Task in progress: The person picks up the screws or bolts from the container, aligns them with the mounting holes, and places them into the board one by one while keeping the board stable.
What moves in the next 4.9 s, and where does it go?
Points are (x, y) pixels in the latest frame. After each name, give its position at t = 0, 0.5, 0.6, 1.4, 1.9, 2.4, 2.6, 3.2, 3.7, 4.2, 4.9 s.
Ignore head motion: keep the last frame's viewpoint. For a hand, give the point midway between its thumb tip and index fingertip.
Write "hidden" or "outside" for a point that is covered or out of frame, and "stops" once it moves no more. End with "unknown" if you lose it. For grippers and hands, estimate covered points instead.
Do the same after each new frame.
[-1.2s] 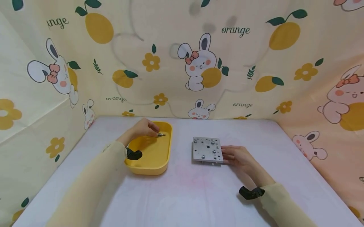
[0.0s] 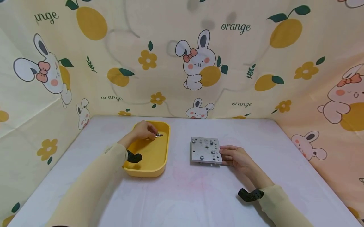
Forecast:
small silver screw: hidden hidden hidden (158, 133) (157, 131) (183, 136) (190, 139) (211, 148) (215, 157) stops
left hand: (159, 135) (161, 137) (162, 137) (160, 133) (161, 129) (186, 133) (194, 136) (215, 145) (220, 155) stops

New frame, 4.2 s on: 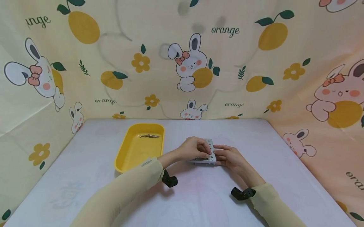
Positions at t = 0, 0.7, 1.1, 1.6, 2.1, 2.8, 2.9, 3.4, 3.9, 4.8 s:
left hand: (212, 154) (212, 156) (212, 156) (211, 153) (171, 121) (157, 131) (158, 132) (159, 133) (159, 136) (162, 141)

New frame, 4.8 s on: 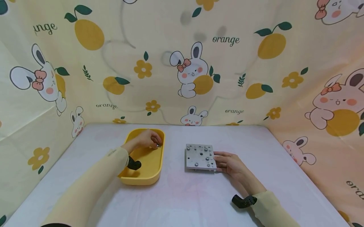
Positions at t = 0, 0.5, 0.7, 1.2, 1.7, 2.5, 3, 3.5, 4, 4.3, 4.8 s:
small silver screw: hidden (157, 147) (158, 147) (157, 141) (167, 132) (205, 153) (213, 162) (214, 163) stops
left hand: (162, 146) (161, 145) (162, 146) (160, 137) (170, 129) (208, 149) (217, 157) (218, 158) (217, 159) (217, 160) (209, 152)

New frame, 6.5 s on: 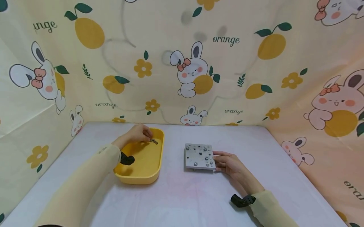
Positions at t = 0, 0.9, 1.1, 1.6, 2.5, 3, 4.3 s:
small silver screw: hidden (151, 145) (150, 143) (165, 131) (201, 146) (203, 147) (200, 153)
left hand: (154, 138) (154, 144) (154, 141) (168, 130) (203, 142) (206, 144) (205, 151)

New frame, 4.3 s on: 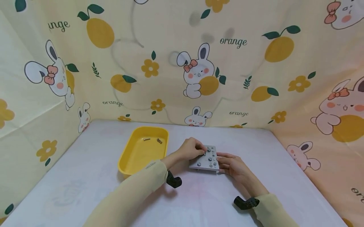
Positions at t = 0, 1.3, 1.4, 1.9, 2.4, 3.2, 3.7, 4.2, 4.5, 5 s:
small silver screw: (147, 139) (147, 139) (147, 139) (147, 139) (147, 139) (151, 143) (159, 146) (161, 149) (162, 151) (162, 152)
left hand: (209, 151) (155, 128) (154, 130) (153, 134) (154, 136) (155, 141) (163, 144) (165, 148) (165, 151) (166, 152)

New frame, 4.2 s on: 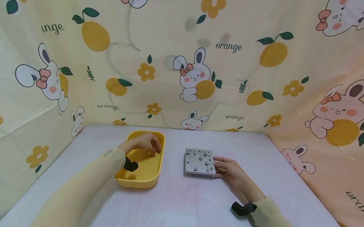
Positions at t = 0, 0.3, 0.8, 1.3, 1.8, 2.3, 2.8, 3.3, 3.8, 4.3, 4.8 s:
small silver screw: (157, 153) (158, 155) (158, 156) (159, 146) (187, 148) (189, 160) stops
left hand: (161, 152) (161, 155) (162, 156) (162, 144) (190, 144) (194, 155) (192, 154) (193, 157) (193, 153) (162, 127) (157, 137)

